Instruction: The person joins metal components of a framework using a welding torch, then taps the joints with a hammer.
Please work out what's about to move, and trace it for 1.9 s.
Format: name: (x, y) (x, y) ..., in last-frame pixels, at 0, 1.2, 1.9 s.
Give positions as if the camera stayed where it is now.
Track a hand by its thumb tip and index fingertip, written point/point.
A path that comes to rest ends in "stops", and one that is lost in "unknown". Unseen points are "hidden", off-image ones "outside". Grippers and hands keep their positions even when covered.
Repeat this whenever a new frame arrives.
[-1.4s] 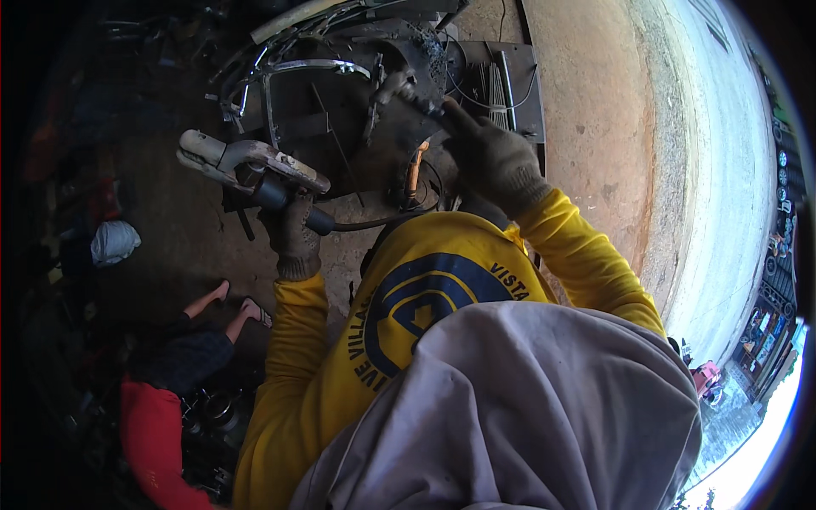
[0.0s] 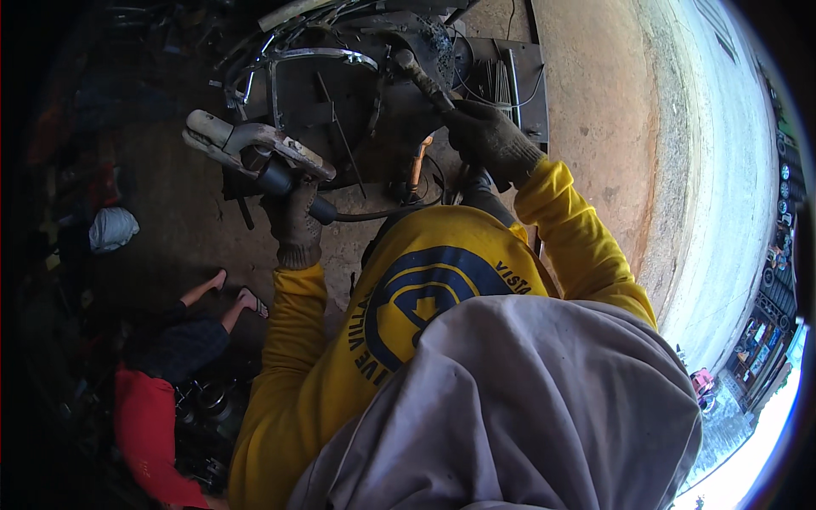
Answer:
metal hammer: (423, 80) (400, 116) (498, 96)
right hand: (447, 121)/(439, 114) (442, 149)/(438, 121) (497, 134)/(498, 121)

